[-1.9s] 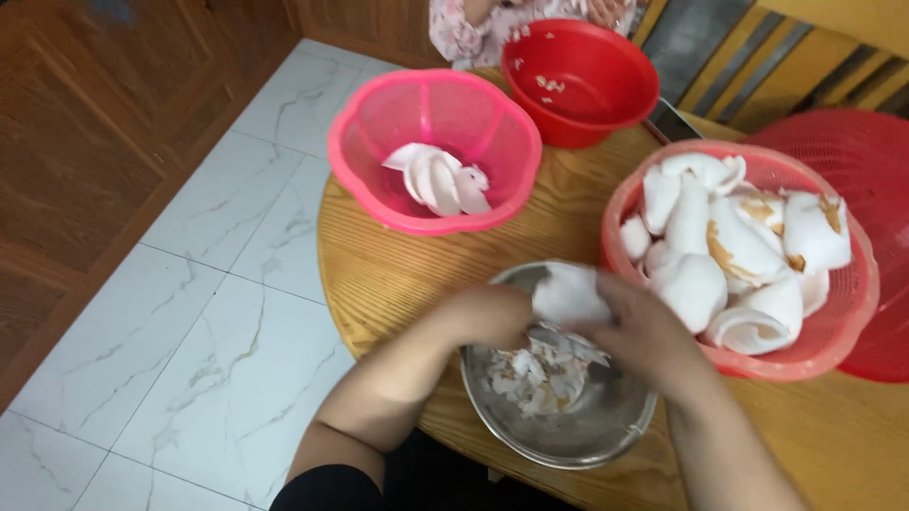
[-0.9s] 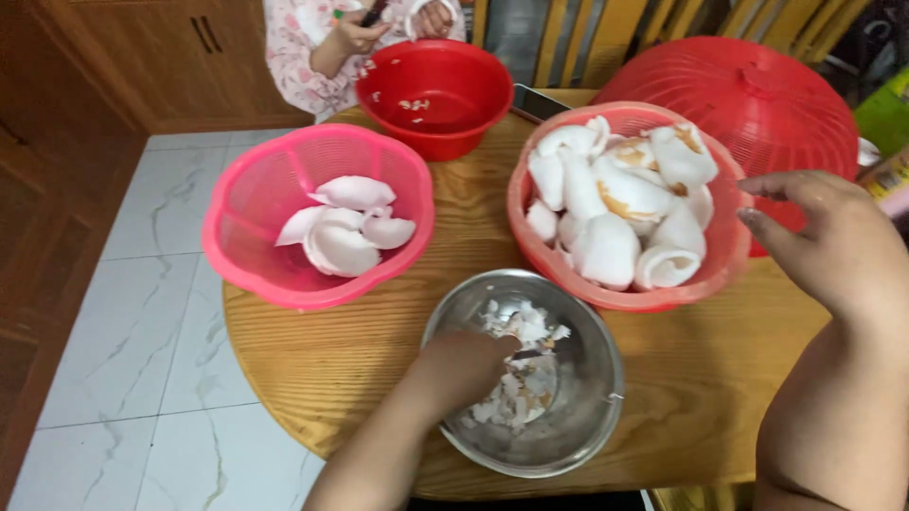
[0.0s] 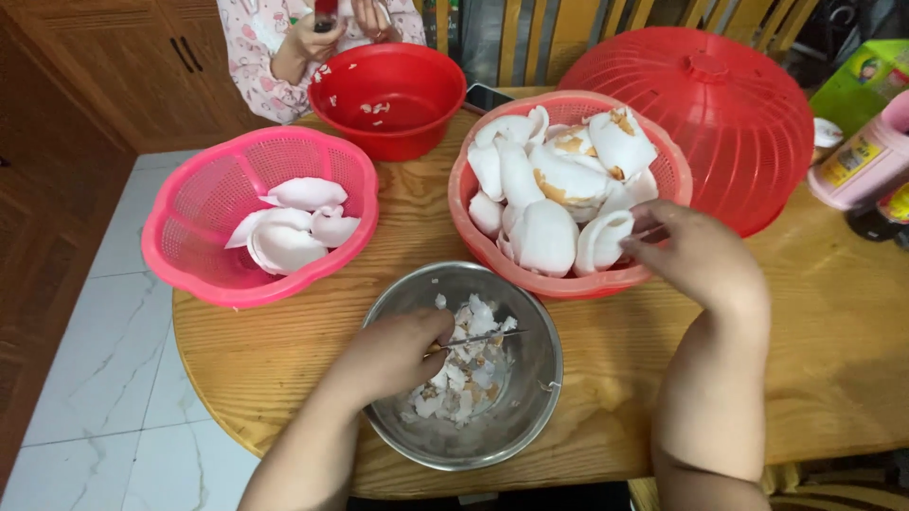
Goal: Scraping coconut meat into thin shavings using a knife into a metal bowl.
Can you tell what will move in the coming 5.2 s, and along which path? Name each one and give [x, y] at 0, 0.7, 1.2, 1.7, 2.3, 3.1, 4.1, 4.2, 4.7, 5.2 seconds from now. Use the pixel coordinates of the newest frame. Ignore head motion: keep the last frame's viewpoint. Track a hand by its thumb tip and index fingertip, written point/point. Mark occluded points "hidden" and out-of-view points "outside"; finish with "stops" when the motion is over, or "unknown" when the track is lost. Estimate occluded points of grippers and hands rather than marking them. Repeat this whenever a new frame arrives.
yellow-handled knife: [472, 339] [470, 345] [460, 321] [440, 264] [443, 290] [441, 280] [471, 328] [472, 333] [475, 354] [473, 348]
long curved white coconut piece: [608, 236] [631, 217] [693, 180] [524, 302] [459, 349] [462, 345] [479, 332] [480, 343] [477, 360] [476, 365]
left hand: [438, 355]/[437, 349] [445, 356]/[457, 340] [444, 339]/[444, 326] [421, 302]/[420, 290] [463, 352]/[458, 291] [455, 348]/[453, 296] [452, 344]/[461, 287] [452, 346]/[473, 292] [447, 364]/[473, 319] [449, 360]/[475, 327]
right hand: [626, 247]/[628, 230] [616, 245]/[622, 217] [707, 171]/[733, 158] [537, 279]/[522, 268] [490, 360]/[495, 292] [488, 377]/[486, 334] [509, 351]/[506, 279] [517, 364]/[502, 287] [527, 374]/[494, 294] [530, 375]/[493, 297]

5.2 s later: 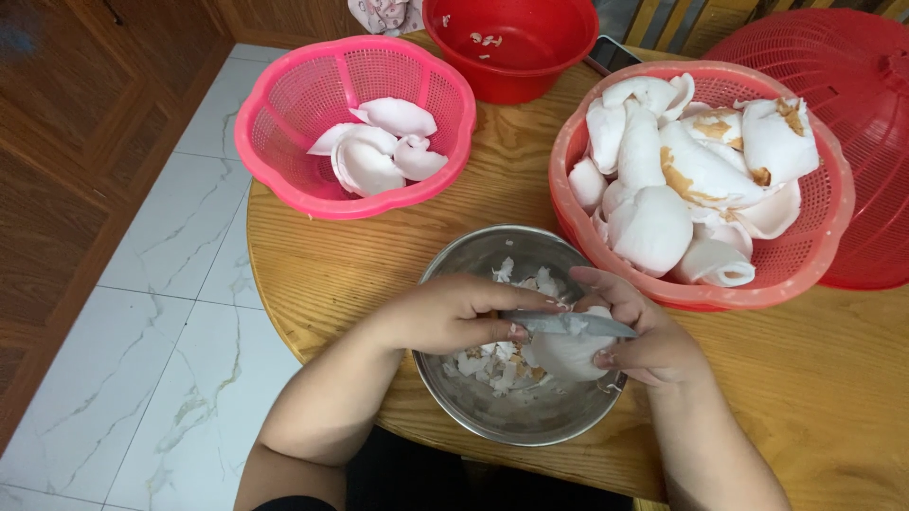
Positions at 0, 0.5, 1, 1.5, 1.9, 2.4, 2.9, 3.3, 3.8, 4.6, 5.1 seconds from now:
yellow-handled knife: [557, 324] [548, 288] [540, 257] [508, 229] [503, 210] [571, 250] [594, 339] [598, 337] [604, 333] [594, 339] [594, 340]
long curved white coconut piece: [574, 346] [565, 302] [548, 326] [536, 320] [558, 293] [580, 303] [583, 286] [583, 286] [585, 290] [587, 294] [581, 300]
left hand: [527, 328]/[565, 303] [538, 275]/[561, 208] [543, 329]/[576, 248] [538, 308]/[559, 231] [538, 278]/[547, 217] [547, 269]/[564, 243] [565, 342]/[607, 280] [571, 339]/[613, 288] [576, 341]/[616, 297] [558, 346]/[587, 262] [554, 345]/[582, 260]
right hand: [595, 367]/[577, 274] [585, 293]/[579, 243] [557, 349]/[562, 277] [530, 364]/[535, 307] [553, 347]/[558, 312] [560, 340]/[587, 329] [567, 335]/[581, 318] [566, 332]/[569, 311] [568, 338]/[570, 311] [565, 336]/[569, 292] [561, 341]/[567, 291]

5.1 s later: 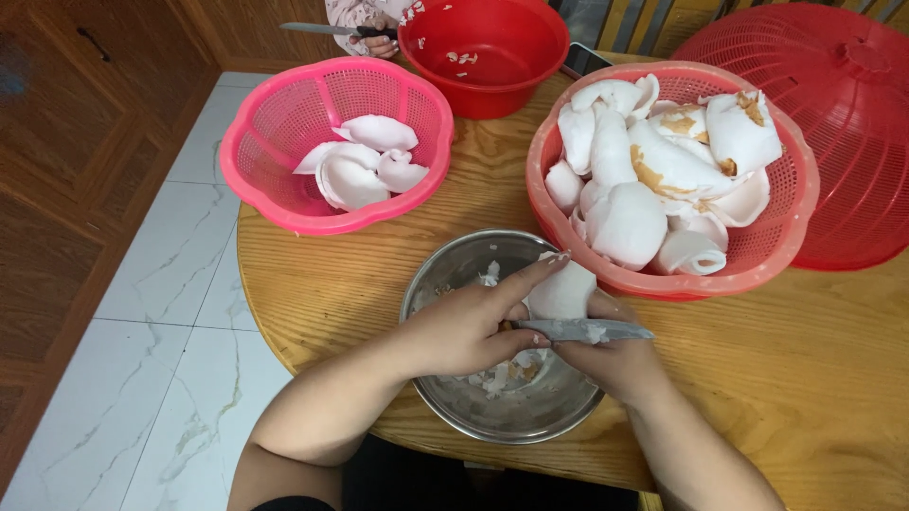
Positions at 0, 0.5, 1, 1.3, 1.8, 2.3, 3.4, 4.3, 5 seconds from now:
yellow-handled knife: [571, 329] [573, 325] [573, 323] [572, 322] [570, 321] [564, 306] [564, 325] [559, 309] [549, 258]
long curved white coconut piece: [562, 294] [562, 293] [562, 293] [559, 297] [556, 300] [555, 311] [555, 308] [556, 333] [566, 295]
left hand: [534, 337]/[555, 253] [538, 333]/[562, 259] [539, 335]/[559, 248] [534, 332]/[554, 256] [532, 331]/[551, 269] [525, 318]/[545, 271] [531, 329]/[548, 277] [521, 320]/[539, 301] [509, 283]/[541, 262]
right hand: [546, 335]/[549, 287] [533, 337]/[536, 285] [533, 332]/[535, 287] [531, 332]/[535, 292] [527, 331]/[531, 306] [535, 340]/[568, 350] [528, 348]/[535, 328] [542, 348]/[571, 354] [559, 326]/[592, 330]

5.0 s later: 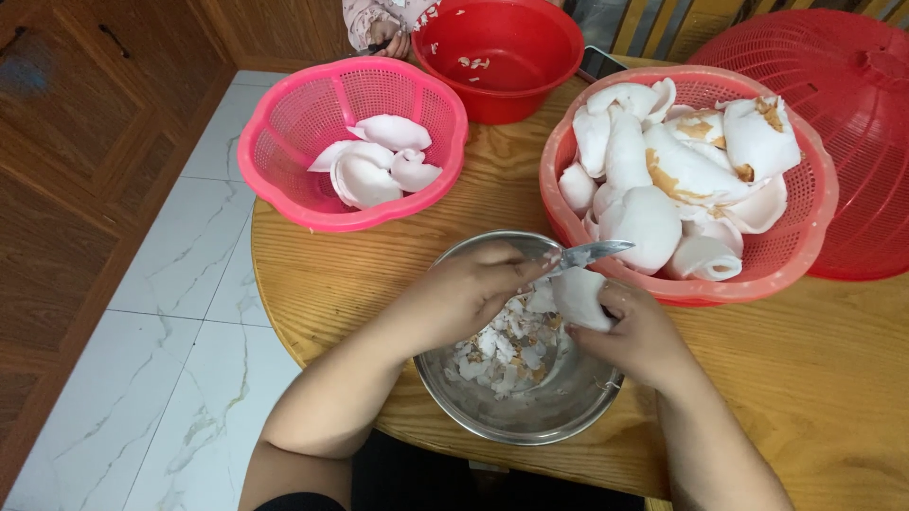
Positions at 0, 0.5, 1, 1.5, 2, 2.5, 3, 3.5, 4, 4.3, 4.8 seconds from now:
yellow-handled knife: [565, 260] [551, 255] [557, 264] [575, 322] [576, 328] [576, 334] [577, 322] [572, 315] [578, 301] [576, 320] [580, 311]
long curved white coconut piece: [579, 298] [584, 293] [583, 298] [571, 311] [571, 310] [571, 312] [574, 330] [575, 333] [588, 288] stops
left hand: [525, 283]/[557, 263] [525, 299]/[549, 303] [519, 288]/[565, 237] [543, 323]/[581, 277] [542, 329]/[585, 279] [542, 334]/[586, 283] [539, 325]/[580, 289] [539, 322]/[577, 295] [538, 315]/[569, 248] [543, 327]/[580, 256] [543, 316]/[579, 250]
right hand: [572, 329]/[605, 333] [574, 326]/[613, 328] [575, 335]/[590, 334] [571, 358]/[578, 348] [572, 355]/[576, 345] [570, 352]/[571, 344] [557, 350]/[560, 330] [556, 344]/[563, 330] [571, 323]/[572, 276] [563, 327]/[571, 266] [566, 330]/[575, 270]

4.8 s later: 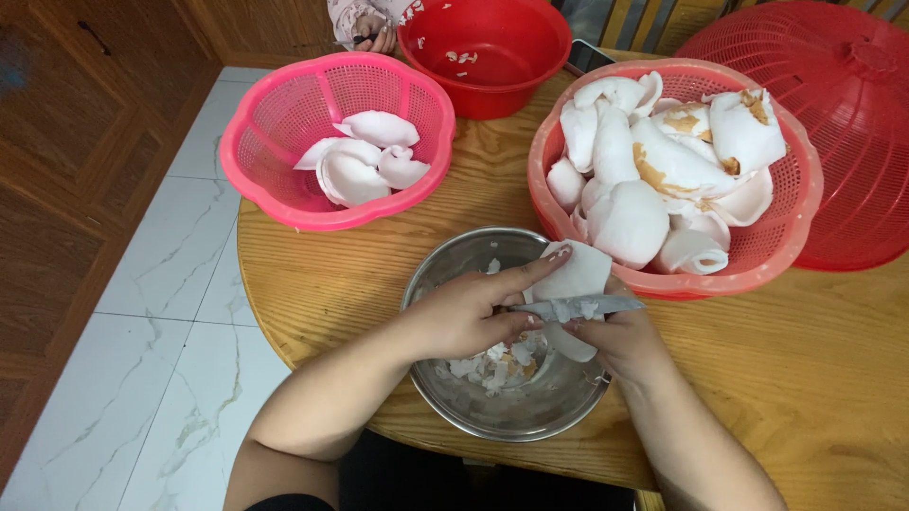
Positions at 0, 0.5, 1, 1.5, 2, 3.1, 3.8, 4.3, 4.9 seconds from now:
yellow-handled knife: [564, 308] [565, 298] [560, 318] [556, 314] [555, 302] [545, 281] [547, 283] [538, 232] [537, 248]
long curved white coconut piece: [572, 288] [570, 294] [560, 294] [560, 292] [560, 308] [554, 309] [555, 314] [578, 281] [583, 281]
left hand: [527, 313]/[563, 247] [535, 310]/[569, 252] [524, 328]/[548, 242] [519, 321]/[551, 245] [519, 313]/[549, 247] [522, 298]/[551, 257] [517, 300]/[544, 268] [503, 260]/[530, 225] [496, 266]/[540, 230]
right hand: [553, 326]/[561, 266] [546, 325]/[550, 285] [543, 334]/[540, 295] [541, 328]/[542, 294] [545, 338]/[546, 307] [540, 342]/[539, 315] [551, 348]/[547, 314] [569, 301]/[570, 260] [573, 301]/[577, 258]

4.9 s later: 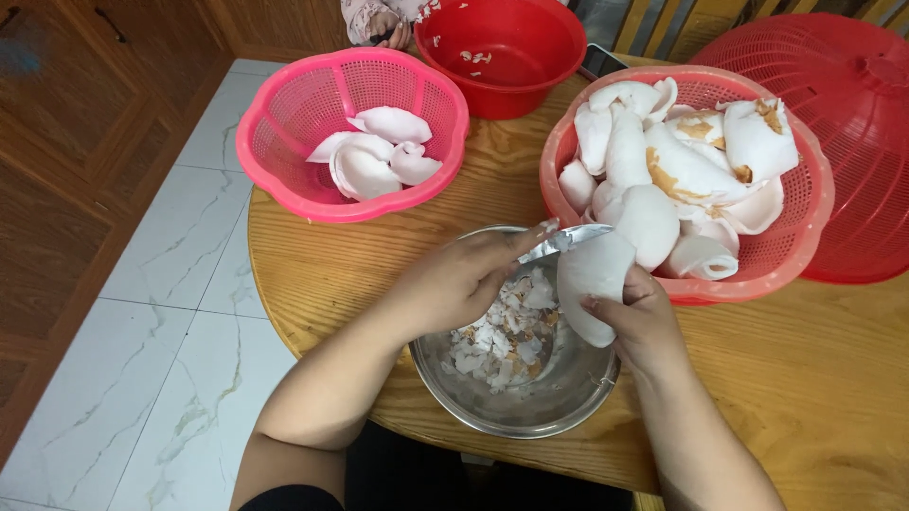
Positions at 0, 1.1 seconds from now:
yellow-handled knife: [551, 244] [576, 304]
left hand: [510, 261]/[555, 227] [544, 316]/[575, 262]
right hand: [582, 300]/[587, 258] [580, 323]/[592, 261]

